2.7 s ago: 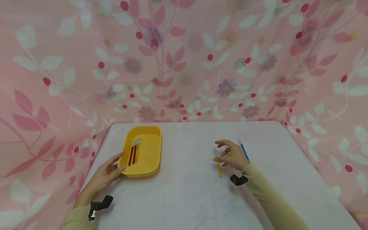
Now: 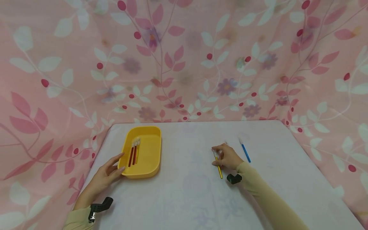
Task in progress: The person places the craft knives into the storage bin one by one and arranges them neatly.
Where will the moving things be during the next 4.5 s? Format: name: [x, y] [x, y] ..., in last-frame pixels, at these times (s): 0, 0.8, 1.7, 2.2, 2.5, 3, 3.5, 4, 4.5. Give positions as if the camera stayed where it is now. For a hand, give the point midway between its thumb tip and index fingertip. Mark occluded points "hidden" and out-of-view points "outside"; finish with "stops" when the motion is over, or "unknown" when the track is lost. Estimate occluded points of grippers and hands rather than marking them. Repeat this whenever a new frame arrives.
gold craft knife: [219, 165] [214, 166] [197, 160] [189, 157] [184, 156] [176, 153] [167, 151] [158, 149] [150, 149]
right hand: [212, 157] [209, 156] [193, 150] [184, 148] [179, 146] [170, 143] [161, 140] [152, 141] [145, 140]

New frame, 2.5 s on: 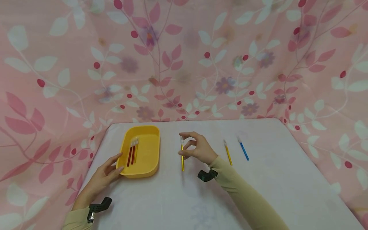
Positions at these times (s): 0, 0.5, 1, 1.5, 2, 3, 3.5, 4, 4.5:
gold craft knife: [182, 155] [174, 152] [165, 150] [156, 149] [149, 148] [135, 150] [131, 151] [129, 152] [129, 152]
right hand: [177, 145] [169, 142] [160, 140] [151, 140] [144, 140] [131, 141] [128, 143] stops

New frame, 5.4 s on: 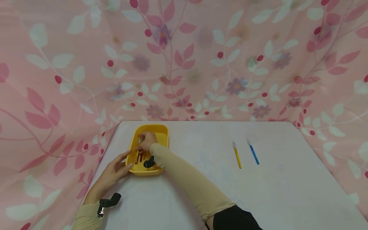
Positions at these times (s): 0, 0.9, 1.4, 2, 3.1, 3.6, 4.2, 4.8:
right hand: [134, 143] [139, 135] [157, 129] [182, 135] [228, 145] [237, 147] [234, 147] [232, 148]

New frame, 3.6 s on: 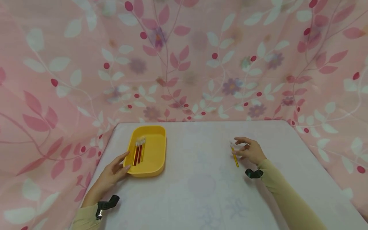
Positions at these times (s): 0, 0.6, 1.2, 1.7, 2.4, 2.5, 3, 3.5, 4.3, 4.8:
gold craft knife: [234, 155] [234, 155] [233, 155] [232, 154] [233, 154] [233, 154] [232, 153] [225, 151] [206, 145] [192, 142]
right hand: [233, 146] [231, 146] [228, 147] [227, 147] [228, 147] [229, 147] [228, 144] [221, 142] [203, 136] [189, 131]

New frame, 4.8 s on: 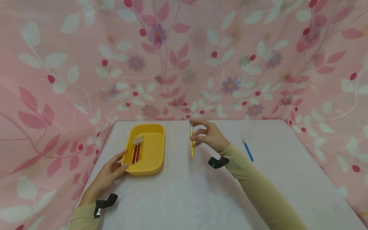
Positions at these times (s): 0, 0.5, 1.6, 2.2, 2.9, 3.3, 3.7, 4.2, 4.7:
gold craft knife: [191, 141] [178, 139] [155, 138] [144, 140] [139, 145] [137, 148] stops
right hand: [188, 130] [174, 130] [152, 129] [141, 132] [135, 136] [134, 140] stops

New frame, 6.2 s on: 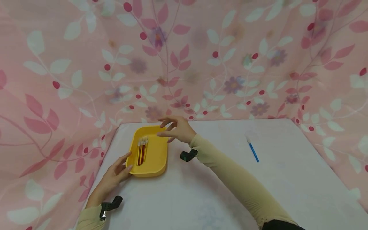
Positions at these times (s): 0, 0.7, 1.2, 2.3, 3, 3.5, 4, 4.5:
right hand: [156, 128] [194, 128] [220, 135] [252, 144] [249, 142] stops

